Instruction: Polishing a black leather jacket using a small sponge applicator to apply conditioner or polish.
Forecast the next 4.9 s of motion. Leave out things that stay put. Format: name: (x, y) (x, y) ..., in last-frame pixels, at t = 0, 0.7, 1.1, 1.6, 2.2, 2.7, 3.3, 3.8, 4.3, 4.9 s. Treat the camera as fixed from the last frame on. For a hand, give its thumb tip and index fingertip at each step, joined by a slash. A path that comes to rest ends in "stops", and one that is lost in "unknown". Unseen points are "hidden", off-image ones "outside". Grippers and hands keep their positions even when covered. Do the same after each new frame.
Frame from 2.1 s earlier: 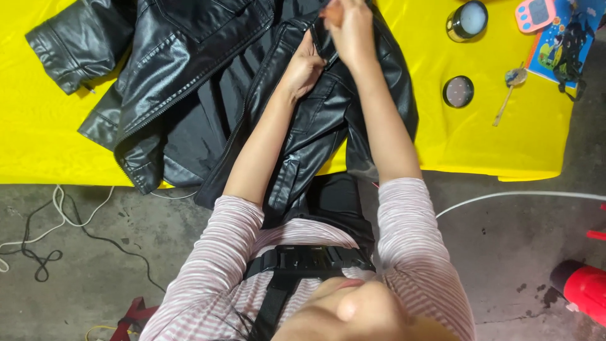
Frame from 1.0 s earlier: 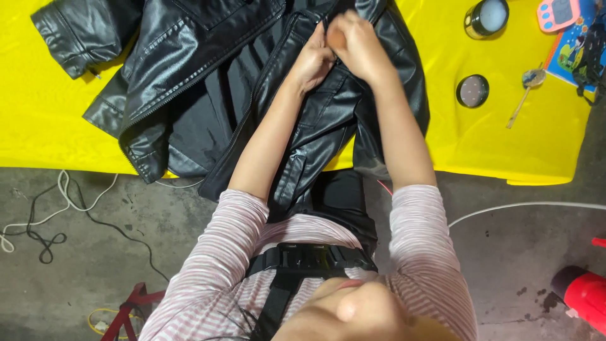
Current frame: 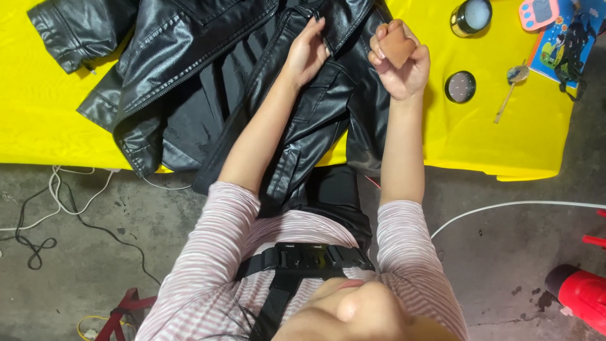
small orange sponge applicator: (397, 46) (421, 69) (411, 63) (487, 8) (483, 15) outside outside (348, 6) (348, 27) (381, 54)
left hand: (325, 19)/(331, 12) (321, 71)/(337, 36) (317, 56)/(321, 38) (341, 20)/(333, 31) (345, 31)/(339, 6) (341, 39)/(339, 10) (348, 27)/(352, 21) (353, 33)/(350, 24) (343, 41)/(332, 29) (341, 28)/(340, 18)
right hand: (412, 48)/(393, 30) (438, 74)/(415, 58) (424, 63)/(419, 50) (486, 5)/outside (489, 13)/(486, 6) outside outside (346, 13)/outside (351, 27)/(343, 22) (372, 54)/(378, 41)

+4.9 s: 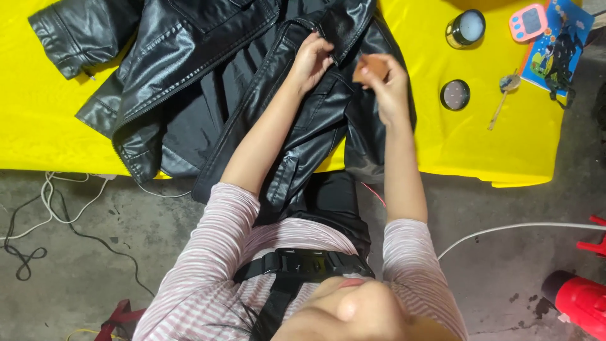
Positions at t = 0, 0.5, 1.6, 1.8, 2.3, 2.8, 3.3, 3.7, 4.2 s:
small orange sponge applicator: (371, 70) (387, 34) (349, 33) (367, 9) (357, 24) (334, 40) (327, 49) (345, 29) (327, 53)
left hand: (333, 45)/(331, 36) (339, 45)/(336, 23) (336, 56)/(335, 26) (337, 55)/(336, 24) (331, 48)/(333, 24) (317, 27)/(323, 16) (317, 23)/(321, 15) (319, 20)/(324, 13) (318, 17)/(322, 12)
right hand: (362, 70)/(368, 58) (376, 33)/(383, 22) (354, 34)/(346, 28) (362, 17)/(356, 14) (359, 33)/(351, 23) (334, 45)/(331, 35) (327, 57)/(324, 46) (338, 40)/(340, 24) (321, 60)/(324, 48)

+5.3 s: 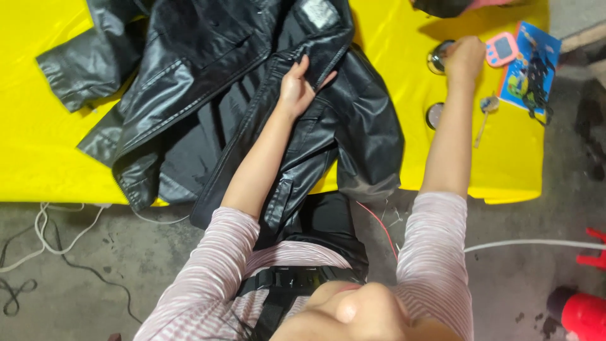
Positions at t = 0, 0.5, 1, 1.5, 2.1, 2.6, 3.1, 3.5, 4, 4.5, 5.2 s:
black leather jacket: (244, 109) (230, 106) (240, 114) (242, 113) (243, 108) (235, 110) (237, 108) (239, 111) (239, 105) (237, 105) (243, 107)
small orange sponge applicator: hidden hidden (440, 24) (318, 75) (312, 77) (343, 88) (336, 89) (342, 70) (335, 30) (312, 37) (318, 30)
left hand: (306, 56)/(312, 51) (302, 55)/(312, 50) (310, 58)/(314, 53) (308, 61)/(314, 55) (302, 56)/(314, 52) (300, 75)/(303, 74) (321, 29)/(338, 9) (294, 10)/(314, 3) (281, 7)/outside (297, 9)/outside (295, 12)/outside
right hand: (449, 49)/(452, 52) (444, 49)/(447, 48) (434, 29)/(435, 23) (318, 76)/(313, 69) (316, 72)/(310, 71) (337, 88)/(344, 80) (330, 91)/(339, 81) (337, 67)/(343, 57) (320, 30)/(328, 21) (304, 30)/(308, 21) (308, 27)/(311, 19)

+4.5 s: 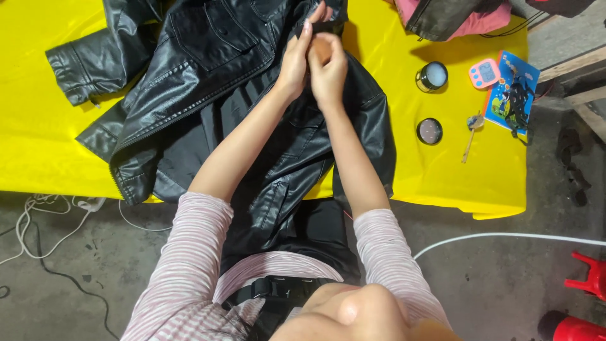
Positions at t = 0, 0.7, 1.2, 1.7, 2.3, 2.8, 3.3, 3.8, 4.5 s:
small orange sponge applicator: (321, 50) (326, 44) (328, 19) (333, 39) (313, 49) (462, 71) (436, 76) (435, 75) (341, 49)
left hand: (310, 25)/(322, 4) (307, 28)/(318, 9) (285, 9)/outside (298, 26)/(316, 16) (299, 33)/(318, 23) (292, 35)/(305, 40) (327, 67)/(330, 56) (343, 85)/(343, 53) (293, 30)/(316, 20)
right hand: (314, 44)/(318, 36) (318, 41)/(321, 34) (324, 13)/(328, 7) (323, 32)/(330, 29) (312, 42)/(317, 36) (455, 69)/(460, 64) (437, 76)/(433, 75) (432, 76)/(428, 76) (335, 49)/(342, 36)

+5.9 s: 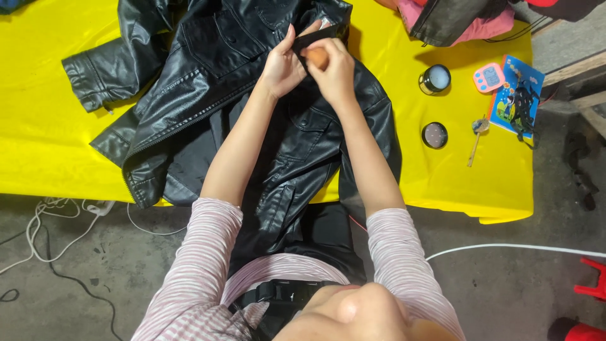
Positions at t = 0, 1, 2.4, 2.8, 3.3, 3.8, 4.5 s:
small orange sponge applicator: (316, 58) (307, 47) (331, 44) (340, 26) (346, 39) (318, 64) (315, 45)
left hand: (293, 26)/(322, 22) (278, 15)/(327, 28) (265, 8)/(316, 13) (319, 71)/(318, 27) (299, 19)/(327, 36) (296, 15)/(320, 35) (298, 15)/(327, 35)
right hand: (310, 56)/(311, 46) (299, 45)/(303, 38) (320, 38)/(328, 32) (341, 27)/(342, 23) (336, 39)/(340, 30) (315, 55)/(317, 49) (308, 41)/(306, 35)

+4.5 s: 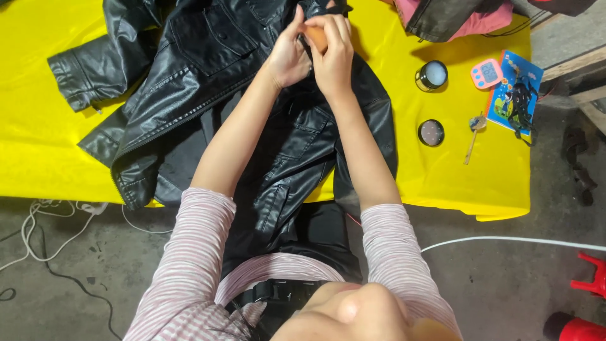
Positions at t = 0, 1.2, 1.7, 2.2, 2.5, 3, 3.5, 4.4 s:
small orange sponge applicator: (315, 38) (319, 47) (360, 58) (305, 69) (300, 75) (335, 53) (303, 68) (298, 50)
left hand: (298, 6)/(328, 27) (300, 8)/(334, 5) (265, 11)/(298, 5) (287, 27)/(314, 32) (280, 24)/(311, 28) (278, 28)/(313, 39) (282, 29)/(316, 29) (281, 31)/(306, 18)
right hand: (308, 33)/(306, 27) (309, 45)/(313, 38) (353, 54)/(366, 45) (302, 66)/(301, 58) (301, 70)/(296, 63) (325, 52)/(327, 46) (306, 57)/(301, 54) (297, 38)/(298, 34)

